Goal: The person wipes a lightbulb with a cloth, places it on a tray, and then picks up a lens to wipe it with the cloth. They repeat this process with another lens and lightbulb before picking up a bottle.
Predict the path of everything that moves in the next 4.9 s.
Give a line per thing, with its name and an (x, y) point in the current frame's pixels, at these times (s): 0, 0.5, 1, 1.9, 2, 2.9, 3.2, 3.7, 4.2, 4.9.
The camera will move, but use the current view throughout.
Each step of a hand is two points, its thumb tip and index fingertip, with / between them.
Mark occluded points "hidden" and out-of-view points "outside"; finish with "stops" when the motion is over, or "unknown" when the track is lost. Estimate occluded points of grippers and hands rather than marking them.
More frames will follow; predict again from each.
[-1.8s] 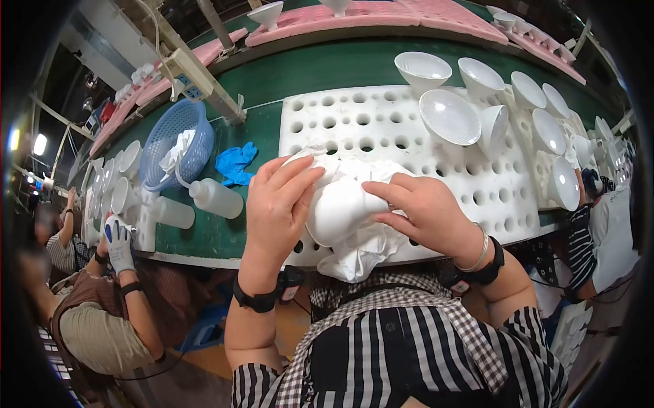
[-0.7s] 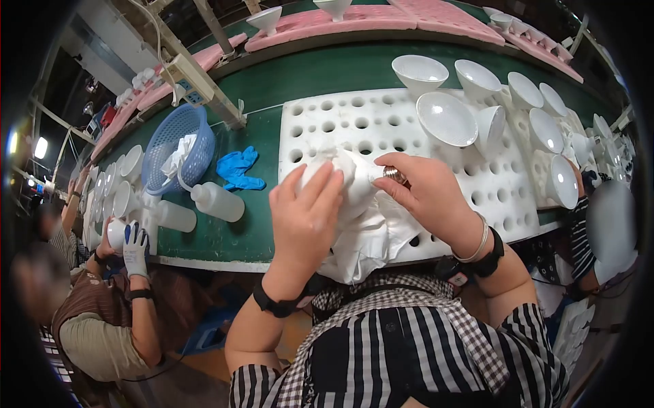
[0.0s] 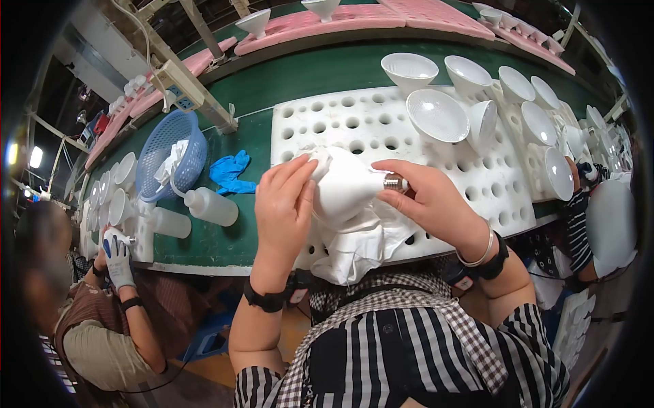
white reflector lightbulb: (347, 187) (351, 168) (354, 172) (363, 199) (363, 201) (409, 169) (411, 172) (387, 191) (394, 212) (389, 232)
white cloth: (360, 240) (360, 240) (360, 240) (360, 240) (360, 240) (386, 225) (346, 179) (348, 171) (396, 163) (386, 179)
white sponge block: (315, 159) (309, 194) (302, 153) (346, 154) (350, 153) (273, 180) stops
left hand: (311, 185)/(313, 165) (316, 226)/(323, 210) (315, 181)/(319, 159) (331, 165)/(337, 151) (342, 168)/(348, 154) (361, 245)/(359, 204) (314, 196)/(297, 169) (306, 143)/(310, 144) (370, 213)/(394, 180) (348, 179)/(360, 159)
right hand: (382, 194)/(377, 168) (389, 174)/(392, 158) (380, 195)/(395, 175) (390, 207)/(395, 160) (391, 216)/(382, 172) (417, 198)/(416, 215) (408, 210)/(411, 218) (395, 231)/(402, 233) (391, 246)/(380, 234) (398, 244)/(386, 226)

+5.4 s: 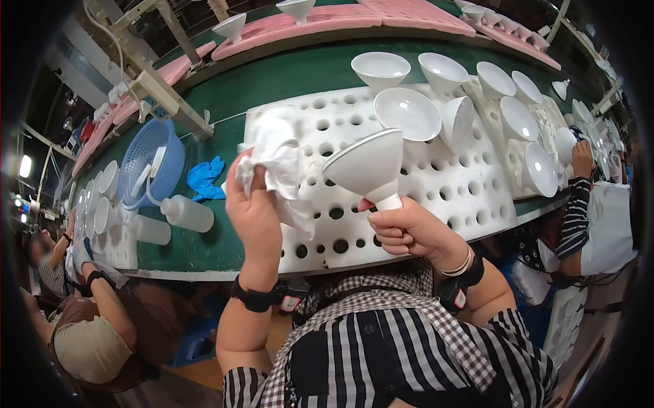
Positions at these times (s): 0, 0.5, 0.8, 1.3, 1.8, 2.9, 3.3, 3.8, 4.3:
white reflector lightbulb: (369, 170) (346, 194) (345, 188) (354, 187) (320, 141) (268, 63) (224, 74) stops
white reflector lightbulb: (407, 114) (407, 114) (407, 114) (407, 114) (407, 114) (407, 114) (407, 114) (406, 116) (409, 130)
white cloth: (277, 168) (321, 161) (300, 195) (349, 180) (295, 218) (287, 220) (285, 225) (291, 224) (291, 221)
left hand: (261, 172)/(249, 149) (308, 160)/(302, 148) (296, 164)/(297, 162) (341, 209)/(351, 178) (297, 244)/(295, 218) (283, 259)/(283, 226) (285, 257)/(281, 226) (287, 253)/(285, 224) (284, 249)/(282, 222)
right hand: (371, 219)/(361, 212) (369, 247)/(350, 240) (366, 235)/(354, 233) (362, 211)/(371, 188) (347, 126)/(361, 112) (292, 62)/(295, 62) (341, 182)/(338, 166) (399, 144)/(409, 129) (388, 154)/(383, 133)

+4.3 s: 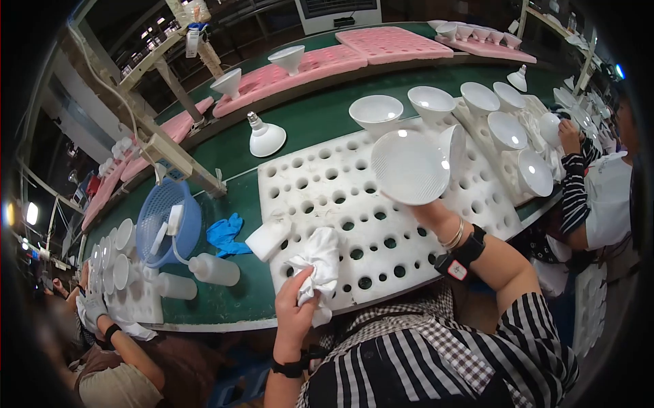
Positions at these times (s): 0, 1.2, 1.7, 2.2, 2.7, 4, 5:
white reflector lightbulb: (410, 168) (398, 206) (367, 214) (365, 223) (389, 227) (391, 242) (385, 248)
white cloth: (318, 267) (345, 241) (325, 251) (344, 219) stops
left hand: (314, 293)/(309, 269) (351, 261)/(352, 235) (318, 243)/(316, 226) (351, 254)/(339, 221) (355, 266)/(356, 229) (371, 252)/(367, 225) (366, 267)/(369, 232)
right hand: (394, 193)/(387, 174) (381, 231)/(378, 205) (372, 247)/(370, 221) (371, 255)/(366, 226) (392, 259)/(386, 225) (392, 276)/(386, 224) (388, 278)/(384, 224)

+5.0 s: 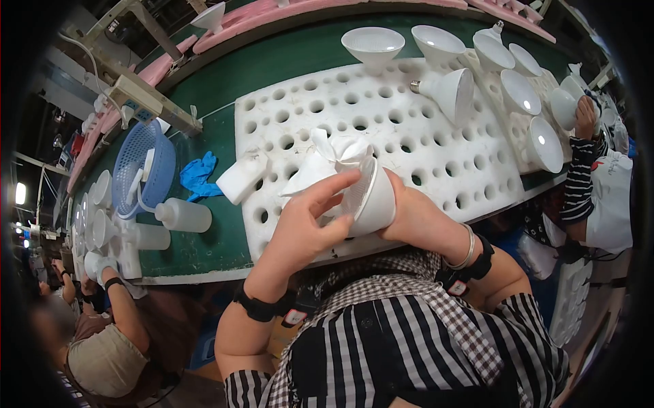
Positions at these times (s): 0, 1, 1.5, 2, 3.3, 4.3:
white reflector lightbulb: (370, 198) (368, 200) (366, 200) (364, 199) (363, 205) (359, 215)

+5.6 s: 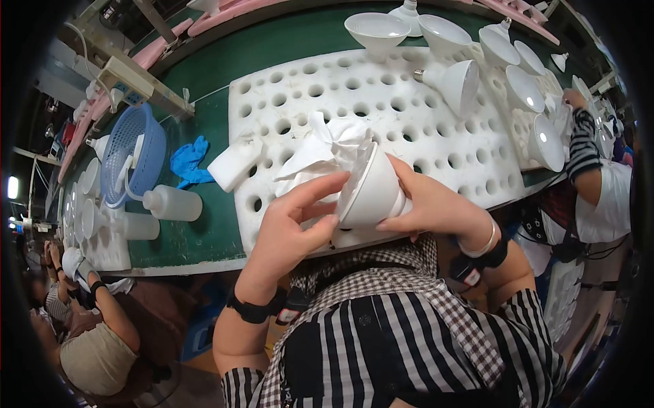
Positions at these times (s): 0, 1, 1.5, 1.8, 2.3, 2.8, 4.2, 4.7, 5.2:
white reflector lightbulb: (371, 190) (367, 198) (370, 196) (363, 209) (366, 201) (367, 195) (368, 193) stops
left hand: (336, 217)/(344, 175) (336, 234)/(347, 170) (348, 224)/(354, 157) (349, 228)/(351, 159) (333, 242)/(345, 172) (348, 225)/(352, 151) (334, 233)/(343, 157) (341, 220)/(353, 146) (333, 225)/(339, 155)
right hand: (382, 224)/(375, 161) (380, 237)/(365, 190) (380, 240)/(368, 198) (371, 240)/(364, 186) (380, 240)/(364, 186) (382, 238)/(365, 191) (382, 235)/(364, 194) stops

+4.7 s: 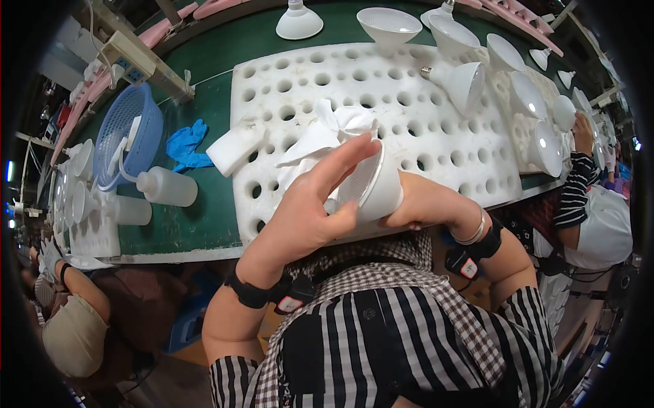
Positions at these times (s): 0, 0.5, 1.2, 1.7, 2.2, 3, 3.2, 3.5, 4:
white reflector lightbulb: (375, 184) (372, 180) (372, 178) (370, 192) (370, 181) (369, 192) (372, 173) (410, 139) (407, 149)
white cloth: (323, 134) (323, 134) (323, 134) (323, 134) (323, 134) (323, 134) (323, 134) (339, 143) (393, 175)
left hand: (349, 209)/(365, 135) (340, 213)/(350, 143) (330, 218)/(340, 163) (335, 220)/(348, 168) (337, 220)/(345, 172) (347, 224)/(352, 152) (340, 223)/(342, 167) (323, 181)/(318, 136) (390, 195)/(388, 157)
right hand: (386, 225)/(366, 182) (385, 225)/(366, 182) (389, 223)/(366, 192) (379, 220)/(379, 156) (384, 202)/(383, 144) (389, 208)/(384, 152) (385, 196)/(380, 150) (411, 183)/(408, 150) (376, 183)/(370, 141)

